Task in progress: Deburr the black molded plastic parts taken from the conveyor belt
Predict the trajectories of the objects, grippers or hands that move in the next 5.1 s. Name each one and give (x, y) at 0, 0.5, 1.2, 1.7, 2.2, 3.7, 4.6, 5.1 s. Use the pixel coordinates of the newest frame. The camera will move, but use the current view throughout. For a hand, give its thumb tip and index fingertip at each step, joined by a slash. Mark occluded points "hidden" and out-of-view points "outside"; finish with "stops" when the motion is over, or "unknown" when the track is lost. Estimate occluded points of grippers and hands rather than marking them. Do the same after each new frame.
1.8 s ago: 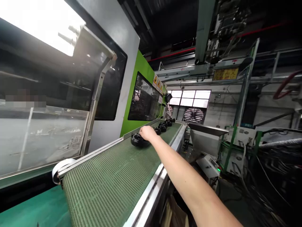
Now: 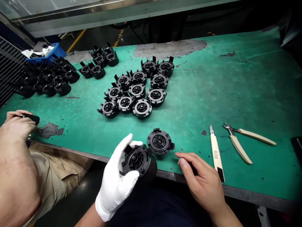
black round molded plastic part: (139, 163) (95, 125) hidden hidden hidden hidden hidden hidden
black round molded plastic part: (159, 143) (159, 143) (159, 143) (167, 153) (167, 158) stops
cream-handled flush cutters: (242, 139) (242, 139) (242, 139) (243, 139) (196, 168) (195, 164) (197, 167) (221, 151)
left hand: (138, 167)/(129, 137) (100, 124)/(83, 117) (155, 155)/(144, 125) (175, 163)/(159, 132) (180, 175)/(164, 142) (181, 174)/(166, 144) (182, 176)/(167, 145) (182, 173)/(165, 143)

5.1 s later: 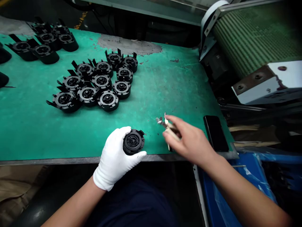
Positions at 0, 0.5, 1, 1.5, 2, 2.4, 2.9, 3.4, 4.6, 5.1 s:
black round molded plastic part: (134, 142) (131, 144) (127, 142) (126, 141) (127, 142) (115, 130) (122, 137) (120, 139) (101, 145) (123, 142)
cream-handled flush cutters: (169, 128) (178, 113) stops
cream-handled craft knife: (168, 131) (167, 131) (158, 144) (155, 137) (154, 136) (158, 135) (144, 142) (153, 126) (141, 121) (150, 137)
left hand: (144, 151)/(130, 129) (136, 152)/(128, 128) (133, 151)/(125, 125) (133, 152)/(125, 125) (133, 152)/(127, 126) (110, 132)/(103, 110) (129, 147)/(120, 121) (123, 147)/(122, 122) (109, 151)/(103, 127) (127, 152)/(120, 122)
right hand: (165, 132)/(163, 119) (167, 131)/(168, 121) (162, 149)/(154, 142) (160, 141)/(156, 133) (160, 140)/(156, 132) (161, 138)/(156, 132) (148, 146)/(142, 138) (158, 126)/(153, 123) (146, 128)/(145, 124) (151, 140)/(146, 137)

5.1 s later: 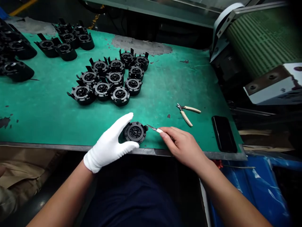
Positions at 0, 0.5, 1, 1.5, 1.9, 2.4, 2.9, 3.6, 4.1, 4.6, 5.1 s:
black round molded plastic part: (135, 132) (139, 136) (140, 135) stops
cream-handled craft knife: (159, 131) (150, 140) (150, 139) (152, 137) (153, 137) (152, 140) (151, 142) (153, 139) (161, 136) (162, 133) (154, 131)
left hand: (138, 142)/(133, 114) (148, 146)/(135, 123) (150, 144)/(136, 122) (151, 146)/(133, 120) (150, 144)/(135, 121) (150, 144)/(135, 121) (151, 145)/(135, 121) (151, 145)/(136, 121) (151, 147)/(138, 123) (151, 146)/(135, 119) (153, 146)/(138, 121)
right hand: (160, 134)/(156, 132) (153, 142)/(150, 139) (153, 142)/(151, 139) (156, 139)/(153, 137) (156, 139)/(155, 137) (156, 144)/(153, 145) (154, 147)/(151, 149) (158, 143)/(158, 147) (163, 139)/(163, 143) (167, 137)/(160, 131) (160, 133)/(157, 131)

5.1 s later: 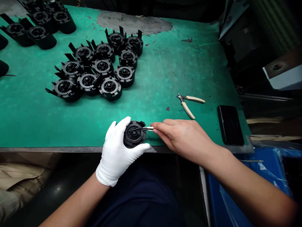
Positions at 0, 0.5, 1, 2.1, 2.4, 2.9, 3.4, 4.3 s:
black round molded plastic part: (134, 134) (133, 134) (133, 135) (134, 128) stops
cream-handled craft knife: (150, 128) (151, 138) (150, 142) (151, 127) (151, 132) (150, 136) (143, 112) (152, 136)
left hand: (149, 146)/(131, 119) (148, 146)/(130, 120) (148, 146)/(130, 120) (146, 139)/(127, 111) (146, 139)/(127, 111) (147, 138)/(128, 112) (140, 163)/(126, 138) (140, 142)/(129, 113)
right hand: (157, 131)/(153, 127) (157, 144)/(152, 140) (155, 148)/(149, 142) (158, 131)/(150, 124) (157, 136)/(149, 129) (156, 140)/(148, 134) (148, 122)/(139, 114) (158, 141)/(151, 133)

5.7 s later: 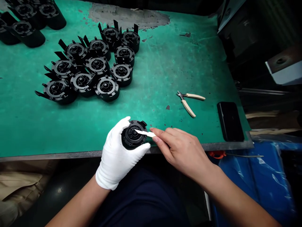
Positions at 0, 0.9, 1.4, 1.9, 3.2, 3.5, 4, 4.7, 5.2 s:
black round molded plastic part: (134, 134) (136, 136) (132, 135) (134, 131) (139, 137) (138, 138) (139, 138) (130, 128) (137, 139)
cream-handled craft knife: (151, 134) (157, 140) (158, 140) (153, 138) (153, 152) (152, 149) (151, 148) (163, 145) (157, 144)
left hand: (146, 144)/(128, 120) (150, 142)/(133, 123) (139, 146)/(133, 117) (135, 143)/(139, 115) (149, 150)/(134, 123) (149, 151)/(134, 123) (150, 150)/(134, 123) (129, 136)/(123, 112) (141, 148)/(137, 118)
right hand: (156, 139)/(151, 130) (162, 145)/(157, 137) (164, 143)/(157, 137) (159, 140)/(153, 134) (161, 158)/(150, 146) (161, 157)/(151, 144) (159, 155)/(150, 143) (168, 151)/(156, 143) (164, 146)/(155, 139)

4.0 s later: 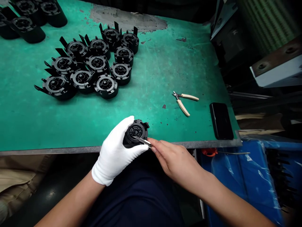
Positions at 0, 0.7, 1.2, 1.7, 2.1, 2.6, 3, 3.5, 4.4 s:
black round molded plastic part: (136, 133) (128, 124) (134, 135) (136, 135) (138, 134) (138, 135) (138, 134) (132, 129) (133, 129)
cream-handled craft knife: (148, 144) (158, 140) (154, 140) (154, 135) (152, 132) (153, 135) (157, 134) (152, 140) (147, 138)
left hand: (146, 145)/(132, 119) (126, 131)/(121, 108) (138, 144)/(134, 114) (141, 142)/(134, 115) (144, 141)/(135, 117) (145, 141)/(135, 117) (142, 140)/(136, 114) (137, 140)/(131, 110) (139, 140)/(134, 111)
right hand: (154, 150)/(146, 139) (164, 145)/(152, 138) (160, 142)/(151, 135) (160, 138)/(153, 131) (157, 137)/(152, 128) (157, 139)/(152, 131) (162, 138)/(156, 133) (159, 146)/(149, 135) (152, 143)/(144, 138)

